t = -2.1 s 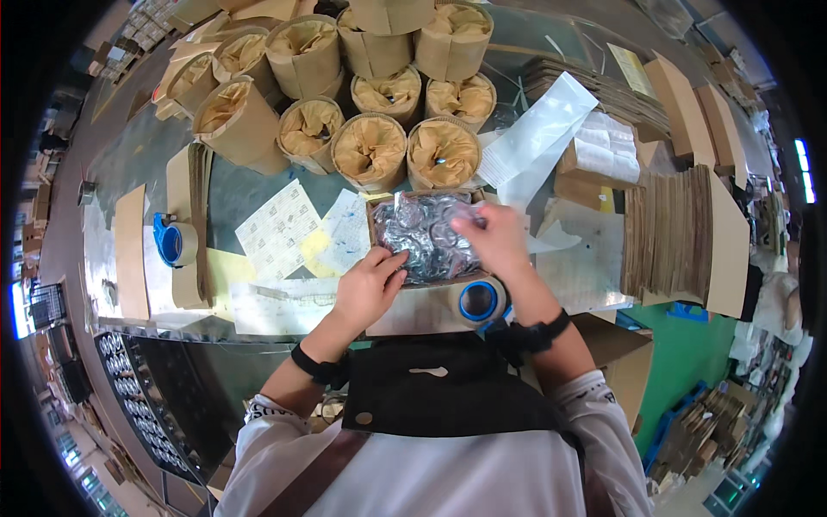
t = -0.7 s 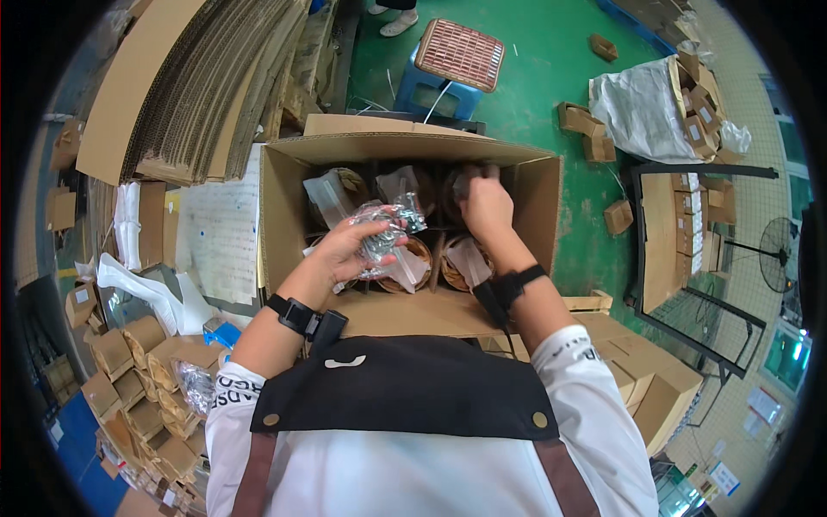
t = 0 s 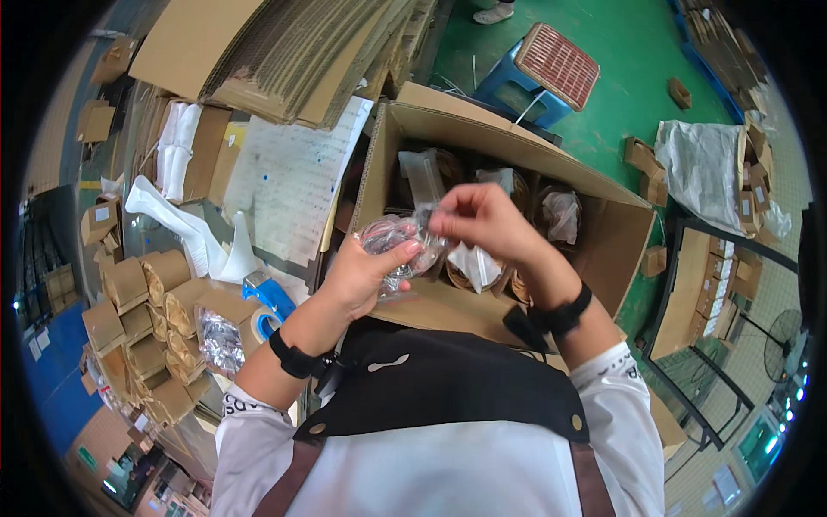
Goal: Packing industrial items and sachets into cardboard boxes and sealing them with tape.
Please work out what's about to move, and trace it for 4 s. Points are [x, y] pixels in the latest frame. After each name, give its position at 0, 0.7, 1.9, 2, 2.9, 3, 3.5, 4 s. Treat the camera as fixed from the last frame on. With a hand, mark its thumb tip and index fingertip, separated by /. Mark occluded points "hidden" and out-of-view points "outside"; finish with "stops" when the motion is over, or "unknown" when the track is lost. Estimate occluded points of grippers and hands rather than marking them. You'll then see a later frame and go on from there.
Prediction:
bunch of clear plastic sachets with metal rings: [398, 243] [372, 282] [457, 280] [455, 281] [235, 306] [197, 338] hidden hidden
flat cardboard sheet: [191, 39] [191, 39] [191, 39] [191, 39] [191, 39] [191, 39] [191, 39] outside
left hand: [413, 248]/[413, 231] [376, 275]/[385, 250] [468, 295]/[460, 280] [471, 290]/[463, 278] [230, 313]/[221, 286] [196, 343]/[185, 328] [241, 92]/[175, 48] [163, 50]/[165, 14]
right hand: [432, 228]/[437, 224] [422, 246]/[429, 233] [481, 281]/[481, 277] [492, 274]/[484, 269] [560, 266]/[566, 239] [547, 255]/[550, 237] [490, 264]/[486, 235] [686, 238]/[725, 183]

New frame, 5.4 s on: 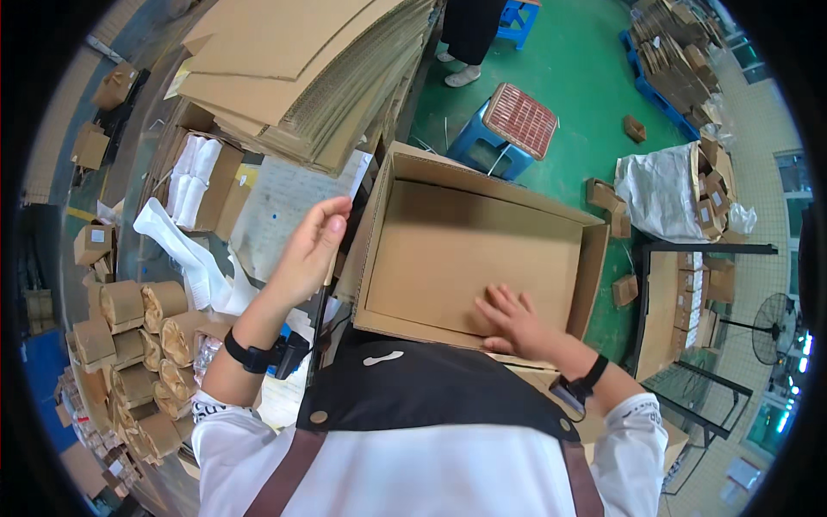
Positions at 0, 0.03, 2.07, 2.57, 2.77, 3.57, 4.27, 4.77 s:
large cardboard box: [476, 256] [476, 256] [452, 240] [472, 262] [448, 270] [453, 263] stops
blue tape dispenser with tape roll: [277, 366] [277, 366] [277, 366] [321, 289] [423, 235] [500, 269] [406, 249] [407, 247]
left hand: [333, 214]/[345, 198] [340, 224]/[348, 208] [432, 238]/[430, 223] [458, 246]/[453, 227] [444, 253]/[442, 234] [469, 241]/[472, 250] [355, 229]/[349, 228] [392, 238]/[387, 237]
right hand: [497, 332]/[486, 292] [483, 338]/[476, 294] [306, 332]/[310, 299] [352, 277]/[345, 243] [463, 253]/[450, 197] [522, 278]/[512, 245] [437, 266]/[402, 234] [441, 267]/[404, 235]

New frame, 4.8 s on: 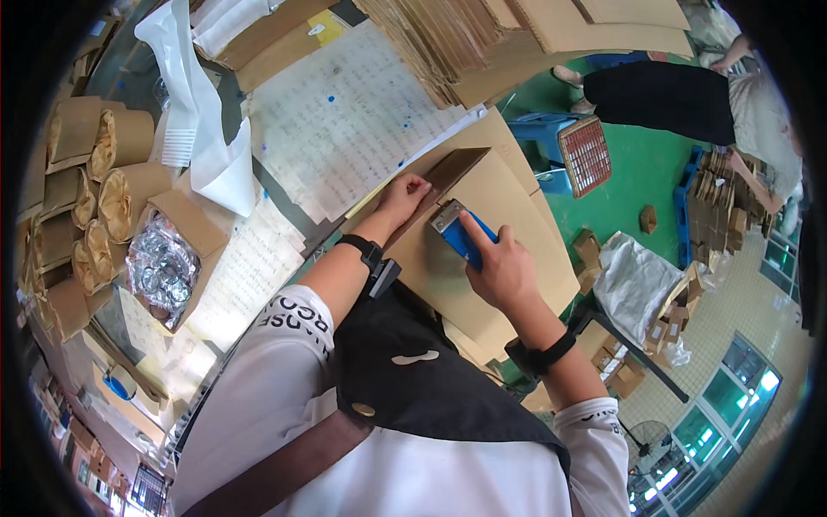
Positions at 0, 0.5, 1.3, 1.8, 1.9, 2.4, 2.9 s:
large cardboard box: [472, 246] [472, 246] [472, 246] [472, 246] [472, 246] [472, 234] [428, 214]
blue tape dispenser with tape roll: [463, 233] [475, 249] [564, 357] [536, 331] [565, 343] [363, 167] [342, 101]
left hand: [422, 188]/[415, 181] [441, 180]/[437, 195] [535, 276]/[548, 250] [503, 340]/[506, 315] [524, 356]/[528, 333] [382, 220]/[353, 203] [470, 126]/[461, 122]
right hand: [475, 267]/[464, 215] [480, 262]/[482, 226] [568, 360]/[559, 363] [538, 329]/[534, 331] [564, 342]/[557, 342] [549, 328]/[556, 317] [500, 307]/[487, 292]

